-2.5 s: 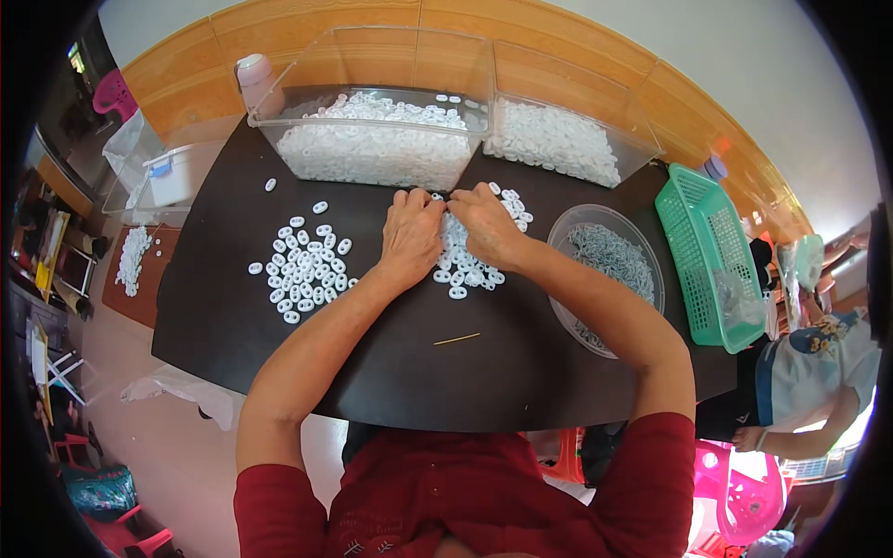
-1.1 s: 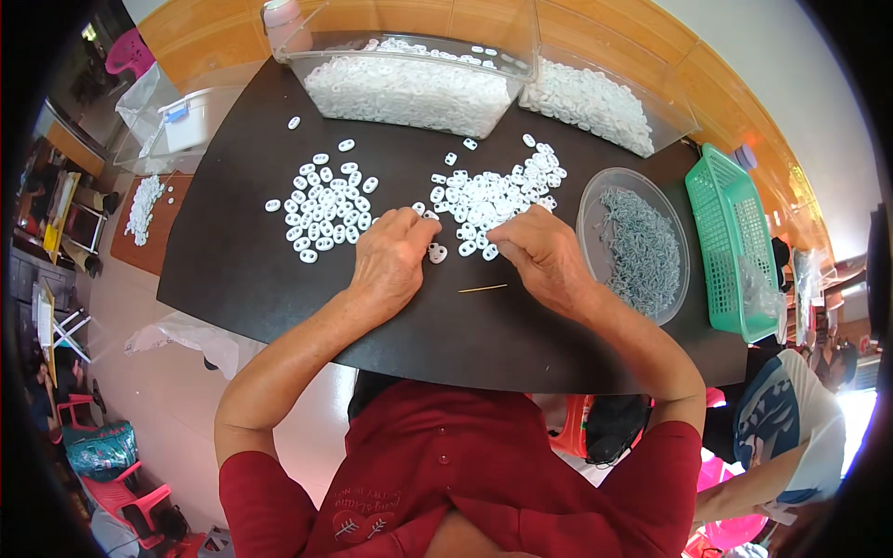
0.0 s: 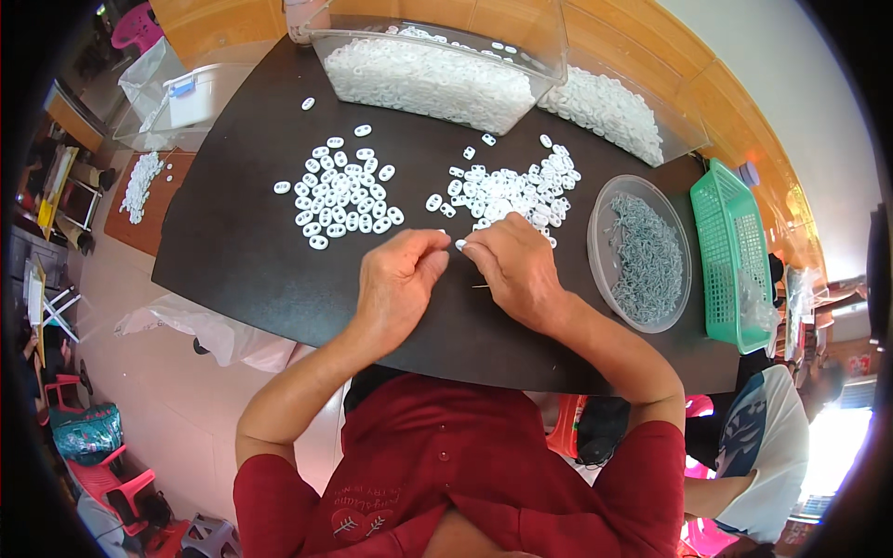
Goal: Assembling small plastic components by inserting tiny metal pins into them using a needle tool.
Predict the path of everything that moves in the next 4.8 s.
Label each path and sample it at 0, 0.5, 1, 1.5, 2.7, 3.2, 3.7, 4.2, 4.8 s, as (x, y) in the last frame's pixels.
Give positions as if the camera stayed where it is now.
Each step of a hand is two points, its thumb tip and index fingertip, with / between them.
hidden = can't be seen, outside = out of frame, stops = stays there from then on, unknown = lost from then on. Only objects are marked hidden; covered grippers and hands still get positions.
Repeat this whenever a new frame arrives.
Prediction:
white oval two-hole plastic shell: (460, 244) (455, 272) (454, 260) stops
small white plastic insert: (442, 233) (440, 236) hidden hidden hidden (536, 274) (503, 265) (471, 257) (458, 246)
tiny gray metal spring pin: hidden hidden hidden hidden (606, 245) (553, 268) (506, 247) (487, 242) (476, 232)
left hand: (439, 255)/(445, 239) (460, 283)/(459, 256) (428, 236)/(443, 227) (424, 239)/(429, 232) (484, 314)/(476, 307) (533, 281)/(539, 264) (499, 257)/(497, 254) (478, 242)/(478, 244) (467, 233)/(464, 238)
right hand: (472, 255)/(475, 250) (472, 279)/(467, 265) (481, 273)/(469, 253) (603, 251)/(604, 239) (613, 252)/(615, 251) (563, 277)/(559, 274) (510, 257)/(508, 238) (499, 247)/(493, 222) (486, 241)/(481, 214)

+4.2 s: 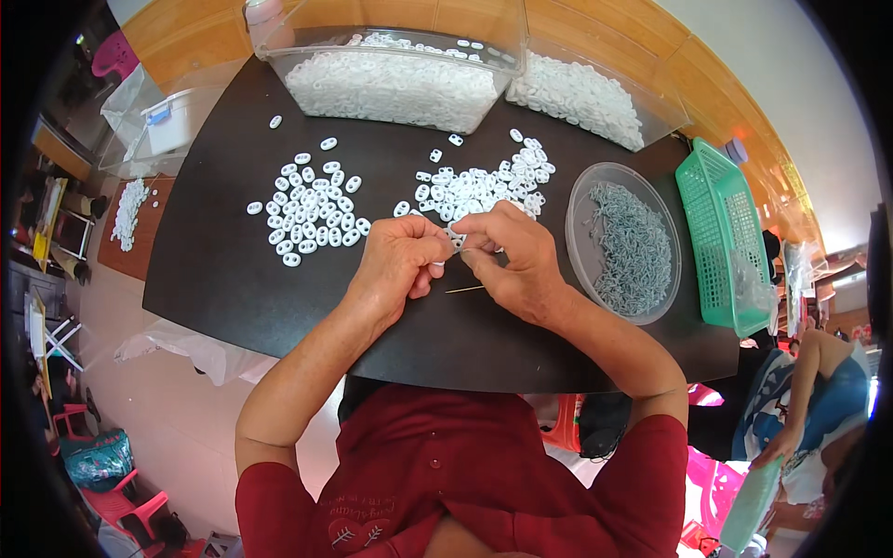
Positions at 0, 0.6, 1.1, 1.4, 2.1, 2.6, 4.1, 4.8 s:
small white plastic insert: (440, 262) (426, 253) (415, 245) (415, 249) (416, 257) (417, 262) (412, 285) (405, 285)
tiny gray metal spring pin: (456, 246) (447, 236) (436, 239) (434, 228) (425, 228) hidden (422, 286) (416, 287)
left hand: (448, 247)/(447, 248) (437, 238)/(435, 243) (427, 237)/(421, 240) (428, 228)/(427, 232) (417, 232)/(418, 237) (427, 237)/(427, 242) (418, 285)/(417, 288) (409, 285)/(412, 283)
right hand: (470, 249)/(460, 225) (457, 244)/(451, 217) (448, 238)/(438, 225) (441, 237)/(440, 214) (452, 239)/(440, 217) (441, 245)/(435, 233) (434, 286)/(433, 284) (429, 285)/(425, 282)

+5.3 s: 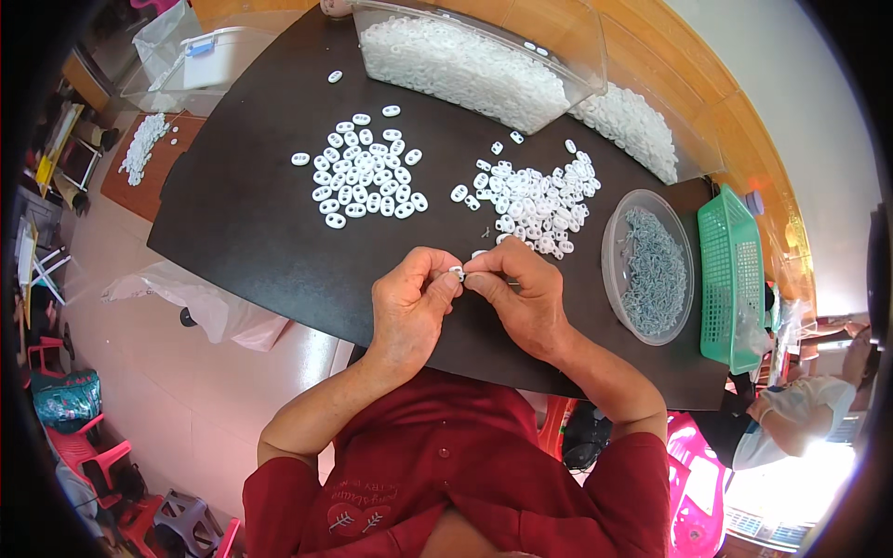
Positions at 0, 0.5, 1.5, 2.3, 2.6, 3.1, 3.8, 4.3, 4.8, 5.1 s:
white oval two-hole plastic shell: (479, 254) (479, 254) (479, 254) (479, 254) (479, 254) (479, 254) (479, 254) (479, 254) (479, 254) (456, 237)
small white plastic insert: (456, 272) (458, 269) (456, 263) (451, 262) (437, 258) (437, 290) (439, 293) (442, 316) (432, 320) (424, 308)
tiny gray metal spring pin: (462, 276) hidden hidden (462, 262) (449, 260) (447, 296) (450, 295) (452, 318) (442, 324) (437, 311)
left hand: (459, 271)/(459, 270) (460, 269)/(458, 267) (456, 265)/(456, 264) (451, 263)/(453, 258) (433, 257)/(438, 252) (436, 287)/(437, 280) (438, 293)/(437, 291) (436, 315)/(435, 310) (429, 323)/(429, 316) (422, 310)/(419, 304)
right hand: (474, 277)/(473, 271) (472, 272)/(468, 269) (469, 267)/(467, 270) (487, 262)/(486, 263) (513, 253)/(511, 246) (516, 237)/(515, 232) (494, 216)/(493, 209) (482, 284)/(482, 254) (484, 277)/(487, 256) (471, 258)/(455, 235)

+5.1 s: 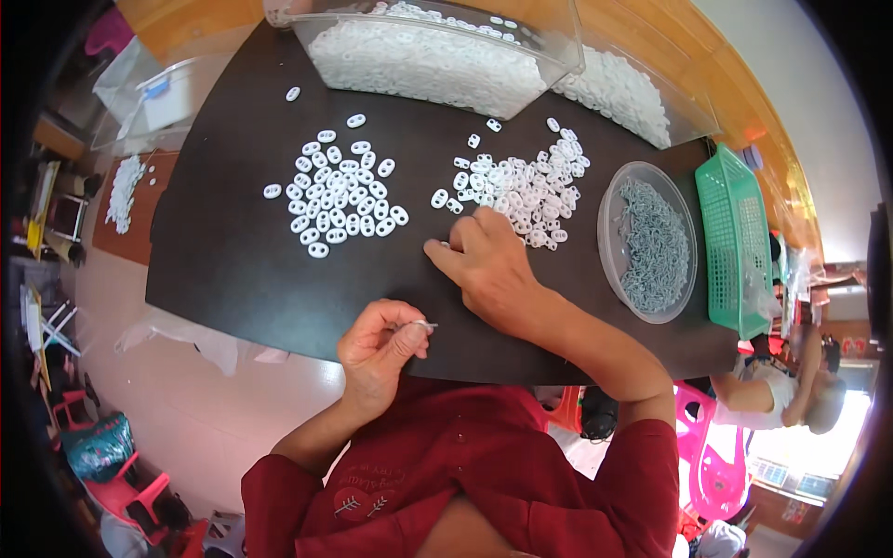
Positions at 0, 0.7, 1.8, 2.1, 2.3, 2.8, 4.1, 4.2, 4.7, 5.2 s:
white oval two-hole plastic shell: (442, 246) (488, 291) (481, 317) (477, 314) (478, 319) (468, 317) (474, 319) (474, 324) (474, 329) (468, 324)
small white plastic insert: (420, 324) (445, 311) (465, 320) (465, 318) (463, 319) (466, 324) (477, 323) (478, 326) (474, 332) (470, 327)
tiny gray metal spring pin: (433, 325) (455, 307) (471, 318) hidden hidden hidden hidden hidden hidden hidden
left hand: (417, 326)/(414, 320) (439, 307)/(439, 302) (466, 324)/(465, 315) (463, 321)/(465, 311) (466, 322)/(466, 308) (459, 329)/(462, 294) (466, 329)/(467, 295) (467, 333)/(468, 298) (469, 335)/(465, 301) (461, 327)/(459, 305)
right hand: (462, 262)/(441, 243) (490, 287)/(476, 272) (489, 310)/(479, 295) (487, 306)/(479, 295) (485, 312)/(479, 301) (483, 312)/(472, 300) (478, 330)/(484, 303) (479, 329)/(487, 304) (471, 338)/(482, 306) (465, 333)/(477, 306)

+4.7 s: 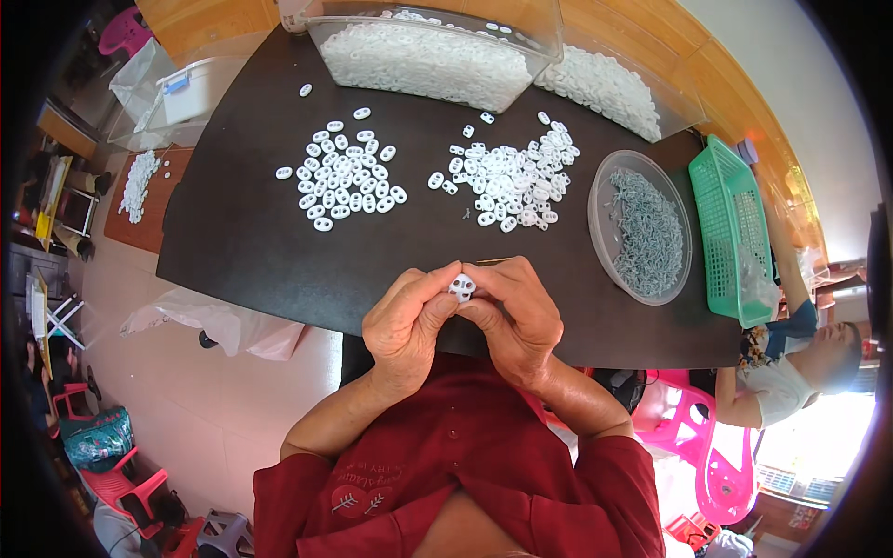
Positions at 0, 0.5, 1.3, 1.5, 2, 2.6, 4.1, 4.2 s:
white oval two-hole plastic shell: (462, 286) (457, 284) (458, 290) (457, 294) (451, 293) (443, 295) hidden hidden
left hand: (458, 297)/(455, 264) (452, 292)/(450, 271) (450, 294)/(452, 272) (448, 298)/(450, 279) (438, 295)/(444, 277) (433, 293)/(440, 278) (432, 195)/(446, 185) (434, 196)/(446, 187)
right hand: (461, 302)/(471, 267) (456, 300)/(466, 268) (453, 303)/(465, 275) (452, 304)/(465, 279) (446, 300)/(459, 277) (439, 301)/(449, 280) (597, 130)/(596, 120) (593, 136)/(593, 127)

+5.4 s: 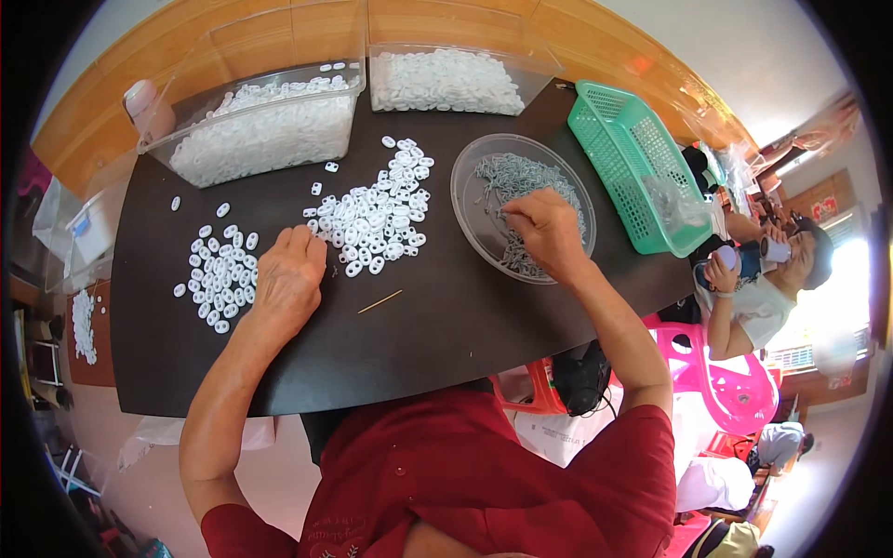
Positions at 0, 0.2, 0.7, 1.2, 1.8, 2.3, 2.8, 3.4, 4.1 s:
small white plastic insert: hidden (317, 276) (329, 324) (398, 288) hidden hidden hidden (335, 340) (320, 334)
tiny gray metal spring pin: hidden (482, 200) (460, 230) (428, 274) (371, 289) (371, 284) (343, 300) (351, 317) (351, 327)
left hand: (314, 263)/(315, 258) (311, 282)/(313, 272) (331, 327)/(327, 318) (398, 297)/(405, 273) (365, 291)/(365, 295) (330, 292)/(330, 295) (335, 293)/(338, 297) (345, 319)/(348, 320) (337, 331)/(341, 327)
right hand: (511, 216)/(510, 208) (493, 205)/(490, 199) (488, 208)/(491, 210) (441, 278)/(440, 279) (379, 289)/(384, 289) (380, 276)/(379, 271) (353, 299)/(346, 291) (362, 317)/(363, 312) (367, 328)/(362, 323)

